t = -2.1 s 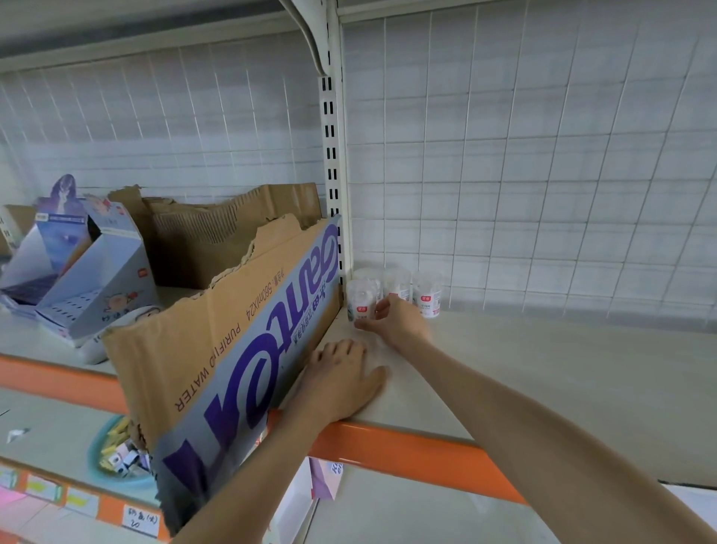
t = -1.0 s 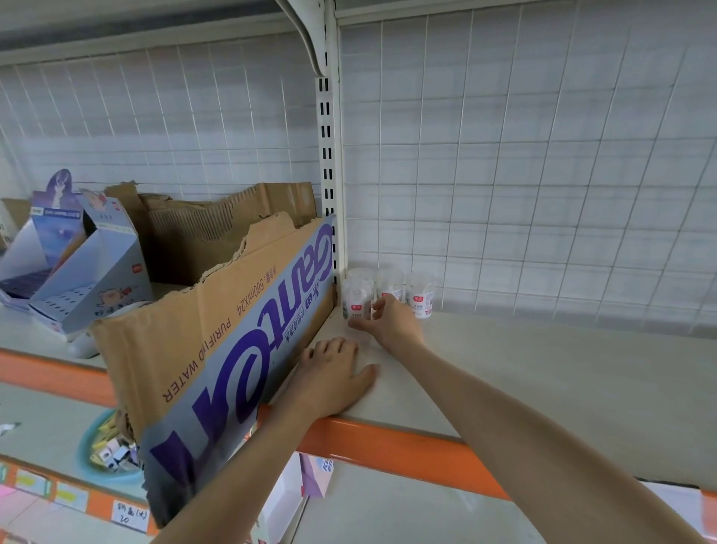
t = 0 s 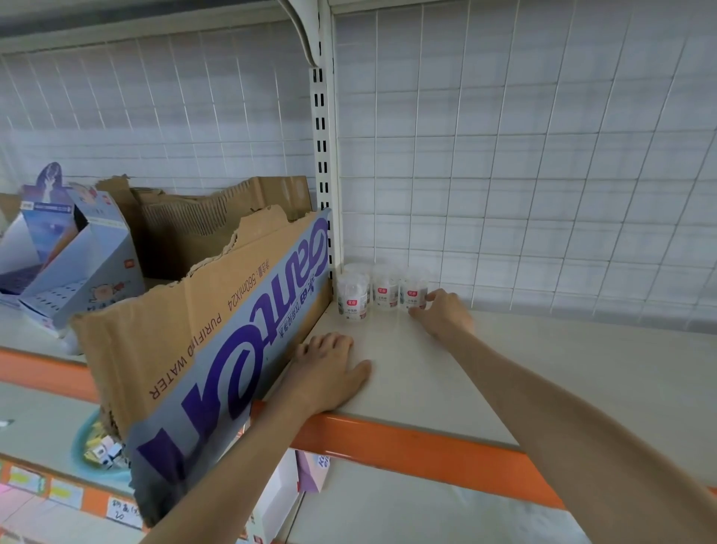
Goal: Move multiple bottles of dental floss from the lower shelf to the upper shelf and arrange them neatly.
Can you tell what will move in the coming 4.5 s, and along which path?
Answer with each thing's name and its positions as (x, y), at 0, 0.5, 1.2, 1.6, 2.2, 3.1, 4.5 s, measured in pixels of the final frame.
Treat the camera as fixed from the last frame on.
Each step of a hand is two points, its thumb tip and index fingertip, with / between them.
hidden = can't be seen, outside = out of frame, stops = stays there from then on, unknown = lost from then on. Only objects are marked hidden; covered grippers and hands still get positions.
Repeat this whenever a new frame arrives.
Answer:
left hand: (369, 358)/(354, 338) (369, 359)/(354, 339) (411, 357)/(384, 339) (544, 413)/(501, 366) outside/(680, 495) (621, 520)/(571, 484) (564, 517)/(537, 468)
right hand: (412, 307)/(430, 298) (415, 308)/(439, 297) (506, 372)/(519, 334) (599, 419)/(611, 380) outside (697, 523)/(682, 485) (612, 463)/(598, 424)

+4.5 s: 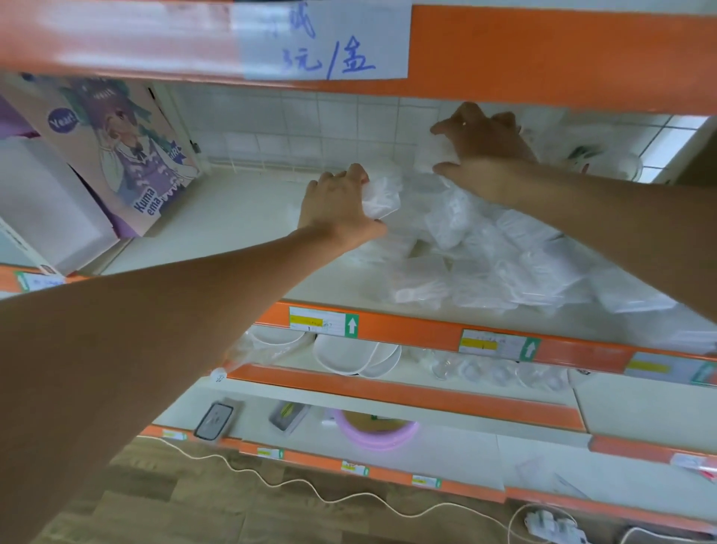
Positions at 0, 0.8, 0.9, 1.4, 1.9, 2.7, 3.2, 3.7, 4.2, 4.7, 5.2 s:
clear dental floss bottle with red label: (378, 193) (311, 222) (296, 228) (198, 257) outside outside outside outside outside outside outside
clear dental floss bottle with red label: (439, 151) (367, 221) (352, 230) (247, 286) outside outside outside outside outside stops
left hand: (378, 221)/(362, 179) (304, 254)/(307, 195) (291, 259)/(297, 198) (210, 287)/(228, 221) (4, 187)/(42, 74) outside outside outside outside outside outside
right hand: (439, 162)/(439, 125) (375, 229)/(366, 181) (364, 237)/(357, 187) (300, 277)/(299, 215) (160, 230)/(181, 137) outside outside outside outside outside outside

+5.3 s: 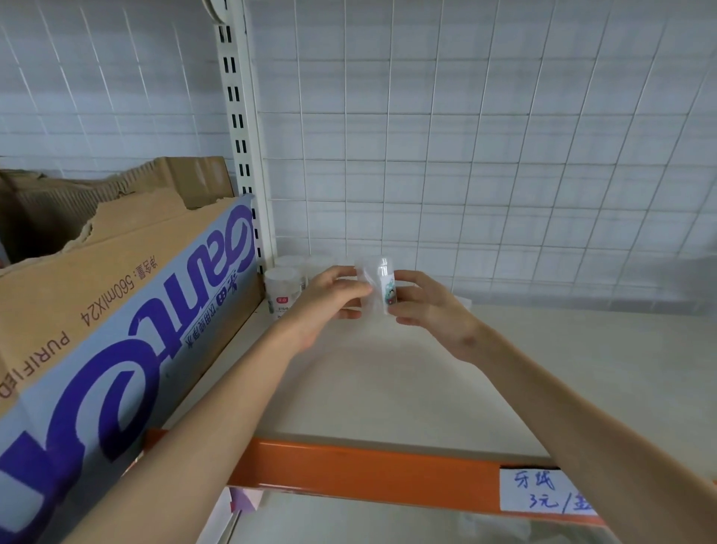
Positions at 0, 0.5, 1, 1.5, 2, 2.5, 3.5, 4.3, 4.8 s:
clear dental floss bottle with red label: (378, 285) (374, 284) (379, 287) (362, 305) (323, 294) (317, 293) stops
clear dental floss bottle with red label: (463, 303) (463, 303) (463, 303) (463, 303) (463, 303) (463, 303) (428, 297) (424, 301) (422, 290)
left hand: (370, 286)/(368, 273) (374, 284)/(371, 272) (368, 288)/(371, 278) (336, 348)/(328, 321) (319, 365)/(313, 342) (316, 364)/(311, 337) (330, 364)/(317, 342) (406, 300)/(405, 308) (421, 287)/(404, 261)
right hand: (386, 311)/(386, 279) (382, 307)/(375, 278) (385, 311)/(387, 279) (362, 332)/(371, 297) (319, 321)/(338, 292) (308, 316)/(331, 298) (419, 285)/(421, 271) (442, 310)/(447, 299) (419, 319)/(427, 293)

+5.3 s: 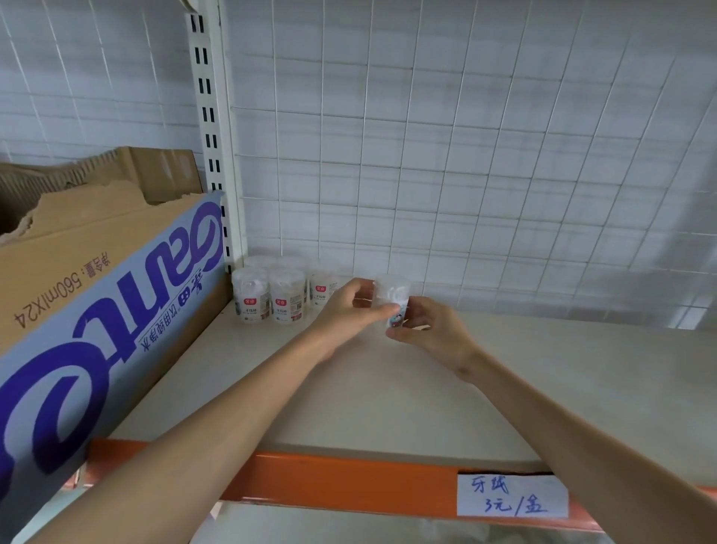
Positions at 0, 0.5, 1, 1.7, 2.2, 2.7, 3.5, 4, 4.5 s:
clear dental floss bottle with red label: (391, 302) (387, 296) (389, 308) (330, 300) (321, 298) stops
left hand: (398, 306)/(384, 290) (378, 293)/(378, 277) (376, 313)/(374, 291) (300, 369)/(287, 344) (295, 368)/(284, 350) (294, 368)/(283, 349) (520, 466)/(471, 388) outside/(666, 532) outside
right hand: (386, 332)/(390, 309) (395, 329)/(403, 301) (387, 342)/(392, 313) (323, 333)/(342, 304) (314, 328)/(334, 306) (316, 335)/(350, 304) (568, 434)/(575, 383) outside outside

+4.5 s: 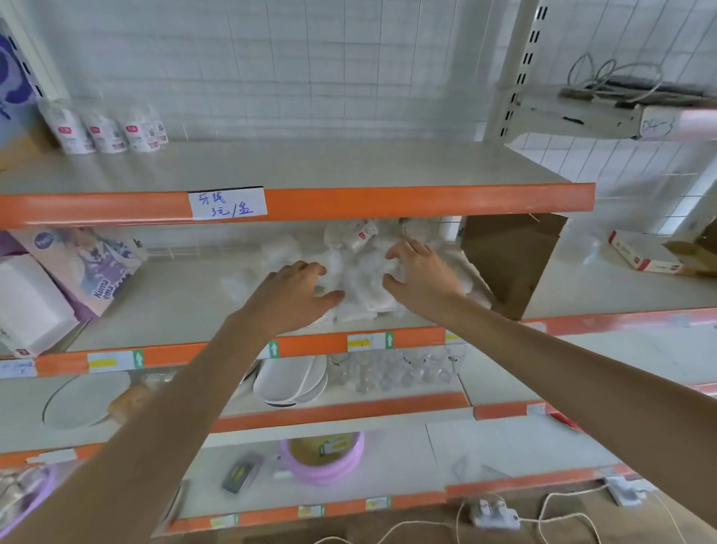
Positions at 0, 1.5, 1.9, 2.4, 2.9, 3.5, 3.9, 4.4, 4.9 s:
clear dental floss bottle with red label: (361, 234) (360, 226) (345, 242) (325, 265) (278, 300) (147, 273) outside (60, 105) (130, 122)
clear dental floss bottle with red label: (412, 228) (405, 221) (392, 234) (367, 258) (341, 293) (254, 276) (180, 205) (216, 122) (244, 141)
left hand: (343, 291)/(325, 269) (360, 236)/(349, 209) (356, 244)/(340, 218) (335, 273)/(324, 243) (291, 311)/(281, 280) (183, 289)/(180, 252) (66, 175)/(48, 121) (116, 138)/(86, 107) (167, 152)/(153, 125)
right hand: (386, 273)/(389, 253) (400, 235)/(417, 207) (394, 245)/(398, 217) (353, 266)/(369, 241) (325, 300)/(346, 280) (221, 289)/(261, 262) (131, 216)/(186, 188) (183, 128)/(213, 101) (216, 139)/(242, 128)

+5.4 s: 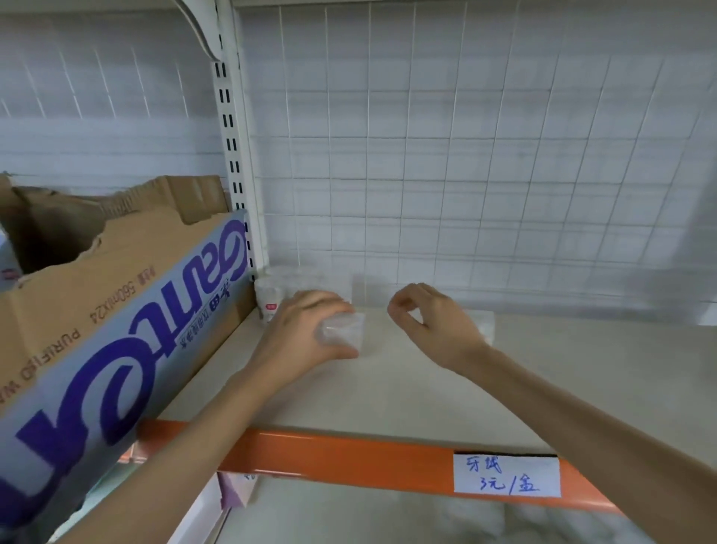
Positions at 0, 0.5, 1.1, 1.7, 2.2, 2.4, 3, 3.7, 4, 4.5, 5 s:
clear dental floss bottle with red label: (341, 332) (335, 337) (335, 309) (338, 319) (336, 323) (341, 326) (300, 323) (255, 319) stops
left hand: (359, 353)/(353, 309) (346, 358)/(349, 307) (345, 316)/(328, 310) (322, 315)/(323, 304) (330, 325)/(338, 307) (334, 325)/(343, 308) (272, 376)/(268, 364) (257, 370)/(260, 366) (256, 370)/(259, 365) (255, 372)/(258, 367) (259, 371)/(264, 363)
right hand: (392, 306)/(391, 308) (353, 322)/(343, 325) (341, 336)/(333, 318) (351, 349)/(352, 321) (342, 354)/(344, 319) (343, 357)/(344, 323) (300, 357)/(312, 319) (260, 347)/(271, 340) (254, 344)/(273, 335) (255, 341)/(281, 323) (262, 346)/(289, 316)

